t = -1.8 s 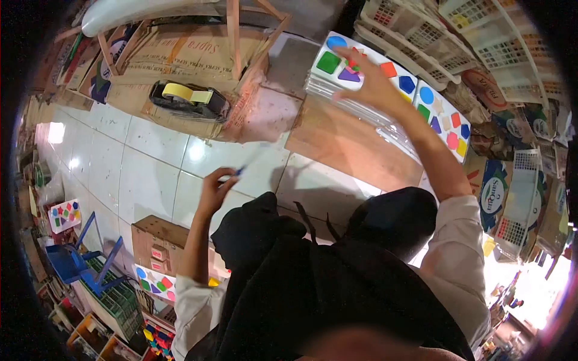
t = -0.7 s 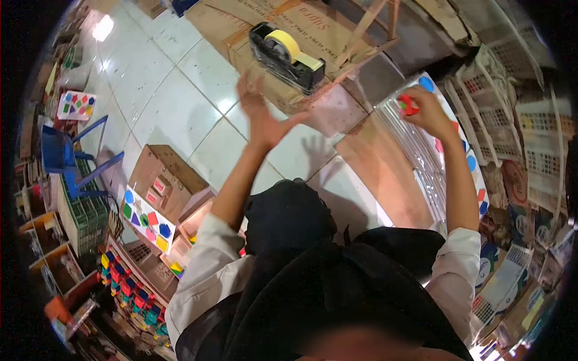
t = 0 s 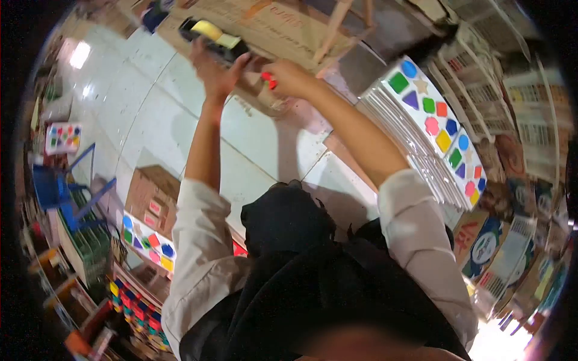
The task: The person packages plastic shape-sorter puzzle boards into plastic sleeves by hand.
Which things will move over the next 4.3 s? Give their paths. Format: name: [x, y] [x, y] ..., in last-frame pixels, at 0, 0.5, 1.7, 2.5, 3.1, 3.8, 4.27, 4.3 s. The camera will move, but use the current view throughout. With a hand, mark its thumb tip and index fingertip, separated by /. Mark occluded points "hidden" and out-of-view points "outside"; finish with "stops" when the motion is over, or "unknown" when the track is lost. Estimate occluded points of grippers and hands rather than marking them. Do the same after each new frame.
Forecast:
white shape puzzle board with green flower: [424, 104] [424, 104] [402, 141] [335, 176] [328, 183] [337, 179] [367, 156] [367, 155]
left hand: [248, 57]/[201, 40] [385, 97]/[386, 79] [356, 125]/[359, 112] [297, 141]/[294, 152] [281, 146]/[280, 142] [302, 146]/[302, 147] [330, 133]/[329, 126] [328, 135]/[328, 125]
right hand: [274, 93]/[266, 78] [404, 114]/[406, 111] [412, 188]/[418, 174] [370, 180]/[366, 178] [365, 177]/[368, 172] [363, 186]/[361, 188] [386, 175]/[386, 174] [386, 174]/[386, 173]

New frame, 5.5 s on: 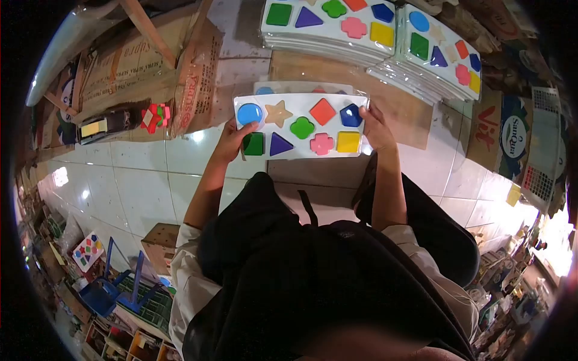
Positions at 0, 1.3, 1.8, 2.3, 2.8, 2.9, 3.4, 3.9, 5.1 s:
white shape puzzle board with green flower: [301, 126] [280, 158] [300, 117] [303, 107] stops
white shape puzzle board with green flower: [331, 14] [331, 14] [331, 14] [331, 14] [331, 14] [331, 14] [335, 10] [327, 20] [274, 175]
left hand: [255, 124]/[257, 116] [237, 160]/[237, 154] [258, 106]/[253, 104] [263, 109]/[256, 102] [262, 33]/[244, 21] [262, 10]/[247, 5] [275, 18]/[267, 19] [266, 36]/[262, 26] [217, 164]/[220, 161]
right hand: [356, 112]/[358, 95] [323, 147]/[327, 129] [342, 110]/[353, 100] [345, 115]/[355, 106] [328, 111]/[320, 104] [330, 100]/[323, 92] [392, 57]/[391, 57] [400, 70]/[393, 70] [323, 131]/[318, 122]

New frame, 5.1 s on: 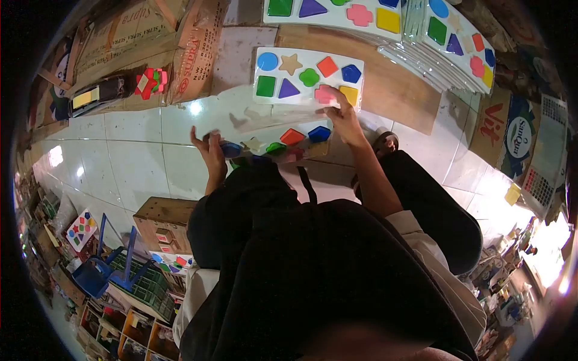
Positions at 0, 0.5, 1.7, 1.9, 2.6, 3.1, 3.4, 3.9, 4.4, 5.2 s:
white shape puzzle board with green flower: [275, 146] [282, 140] [312, 69] [312, 69] [312, 69] [312, 69] [312, 69] hidden hidden hidden
white shape puzzle board with green flower: [336, 8] [336, 8] [327, 13] [312, 66] [273, 141] [271, 147] [295, 100] [313, 73] [316, 70] [306, 78]
left hand: [215, 133]/[218, 131] [230, 141]/[232, 140] [268, 20]/[264, 15] [247, 82]/[243, 64] [211, 125]/[216, 127] [218, 148]/[220, 145] [242, 93]/[242, 94] [267, 70]/[262, 68] [270, 62]/[264, 68] [308, 113]/[310, 114]
right hand: [329, 104]/[325, 94] [327, 123]/[329, 116] [396, 58]/[396, 56] [391, 67]/[385, 60] [329, 100]/[328, 93] [312, 136]/[313, 123] [344, 87]/[360, 77] [354, 68]/[362, 75] [354, 70]/[361, 82] [294, 63]/[304, 43]

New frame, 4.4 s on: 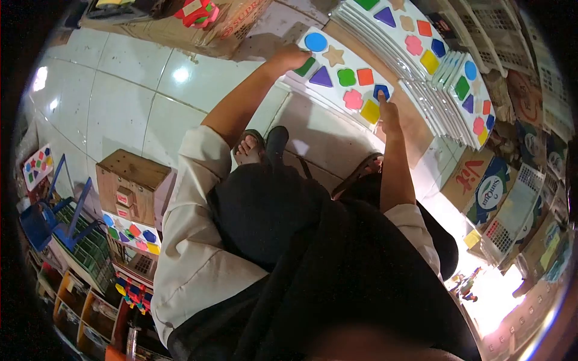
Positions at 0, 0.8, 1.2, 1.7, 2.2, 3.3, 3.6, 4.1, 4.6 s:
white shape puzzle board with green flower: [346, 78] [337, 81] [334, 84] [339, 82] [277, 81] [311, 86] stops
white shape puzzle board with plain flower: [405, 26] [405, 26] [405, 26] [405, 26] [405, 26] [405, 26] [405, 26] [407, 27] [376, 121]
left hand: [312, 52]/[300, 56] [325, 114]/[327, 115] [326, 96]/[330, 97] [312, 63]/[297, 61] [236, 93]/[228, 90] [352, 1]/outside outside [363, 4]/[355, 2] [337, 111]/[338, 97]
right hand: [378, 91]/[377, 104] [332, 63]/[345, 50] [330, 71]/[340, 55] [380, 96]/[372, 99] [319, 63]/[326, 62] [417, 89]/[421, 84] [415, 89]/[428, 85] [424, 91]/[426, 85] [407, 127]/[397, 121]

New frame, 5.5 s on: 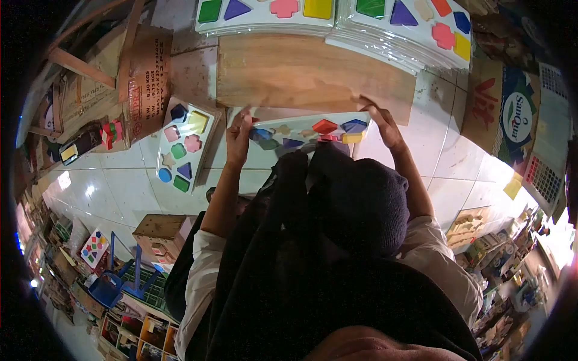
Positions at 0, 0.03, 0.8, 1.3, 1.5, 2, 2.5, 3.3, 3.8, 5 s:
white shape puzzle board with plain flower: [309, 132] [309, 131] [294, 83] [294, 83] [294, 83] [294, 83] [294, 83] [294, 83] hidden hidden
white shape puzzle board with plain flower: [266, 9] [266, 9] [266, 9] [266, 9] outside [260, 76] [298, 138] [297, 120] [292, 96] [292, 96]
white shape puzzle board with plain flower: hidden hidden hidden hidden hidden [257, 45] [257, 45] [257, 45] [257, 45] [316, 143]
left hand: [248, 122]/[248, 110] [250, 124]/[250, 112] [207, 53]/[200, 53] [209, 14]/[200, 21] [208, 19]/[198, 25] [217, 125]/[217, 107] [246, 120]/[249, 122] [253, 118]/[251, 116] [215, 54]/[194, 54] [258, 121]/[260, 128]
right hand: [364, 115]/[359, 104] [363, 118]/[358, 108] [339, 62]/[349, 52] [321, 41]/[330, 29] [330, 36]/[332, 29] [343, 67]/[339, 71] [350, 108]/[346, 106] [349, 111]/[350, 111] [320, 48]/[331, 46] [377, 122]/[374, 123]

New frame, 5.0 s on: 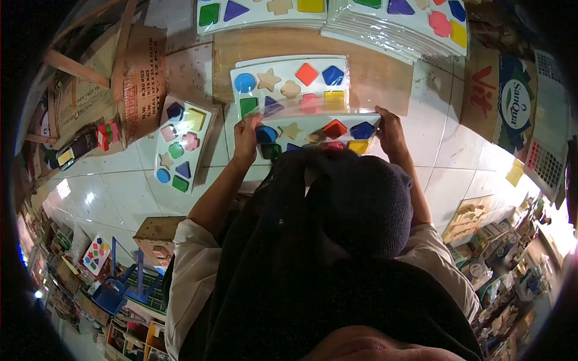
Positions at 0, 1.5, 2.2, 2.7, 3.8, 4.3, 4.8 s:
white shape puzzle board with plain flower: [316, 134] [289, 90] [290, 81] stops
white shape puzzle board with orange pentagon: [264, 8] [264, 8] [264, 8] [264, 8] outside outside [234, 1]
left hand: [256, 115]/[259, 122] [257, 129]/[241, 86] [251, 113]/[238, 76] [205, 19]/[197, 24] [202, 29]/[200, 26] [209, 19]/[204, 23] [210, 11]/[202, 20]
right hand: [377, 111]/[374, 113] [331, 123]/[348, 82] [339, 106]/[352, 73] [309, 52]/[321, 28] [248, 17]/[238, 4] [306, 23]/[282, 5] [286, 28]/outside

